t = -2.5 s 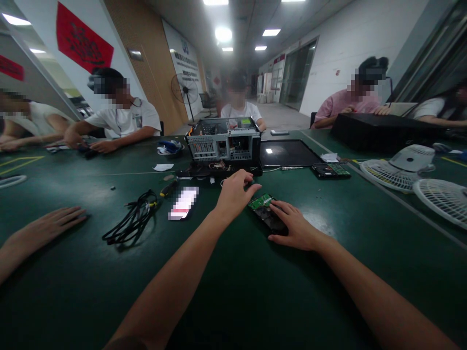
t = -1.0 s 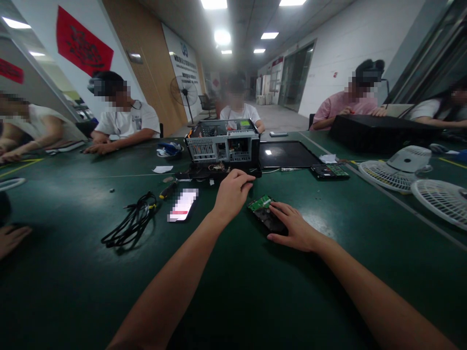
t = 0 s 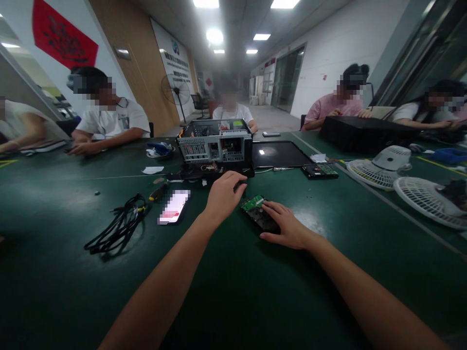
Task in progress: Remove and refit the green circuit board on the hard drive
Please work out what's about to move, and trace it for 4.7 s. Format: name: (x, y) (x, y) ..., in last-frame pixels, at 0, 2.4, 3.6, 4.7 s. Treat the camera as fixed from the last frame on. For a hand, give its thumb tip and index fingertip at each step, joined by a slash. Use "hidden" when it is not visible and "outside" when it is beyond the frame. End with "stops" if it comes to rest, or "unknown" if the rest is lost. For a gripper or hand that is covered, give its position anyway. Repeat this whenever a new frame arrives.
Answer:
right hand: (263, 236)/(260, 206) (297, 207)/(298, 175) (269, 227)/(264, 215) (267, 227)/(262, 208)

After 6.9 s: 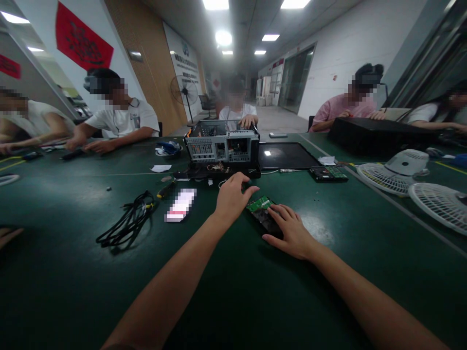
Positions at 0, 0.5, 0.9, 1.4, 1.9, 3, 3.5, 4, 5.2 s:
left hand: (256, 187)/(250, 182) (250, 184)/(251, 178) (252, 184)/(251, 179) (251, 184)/(253, 177) (254, 186)/(250, 181) (256, 189)/(249, 179) (252, 186)/(256, 177) (249, 184)/(254, 177) (253, 187)/(259, 178)

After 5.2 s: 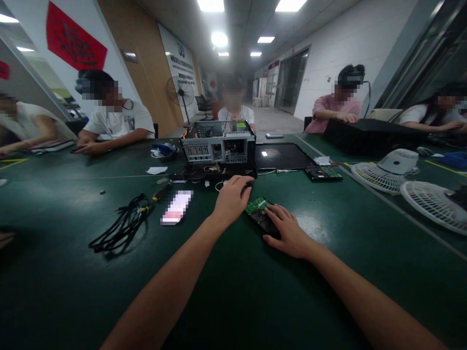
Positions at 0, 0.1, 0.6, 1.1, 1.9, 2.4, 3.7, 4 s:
left hand: (249, 188)/(255, 179) (252, 189)/(255, 180) (251, 189)/(250, 181) (247, 188)/(250, 177) (242, 199)/(245, 199) (255, 206)/(249, 211) (259, 213)/(254, 203) (259, 214)/(255, 205)
right hand: (266, 235)/(264, 209) (267, 236)/(264, 209) (270, 235)/(264, 209) (270, 235)/(265, 209) (279, 227)/(275, 205) (313, 203)/(312, 197) (288, 203)/(287, 205) (260, 206)/(259, 209)

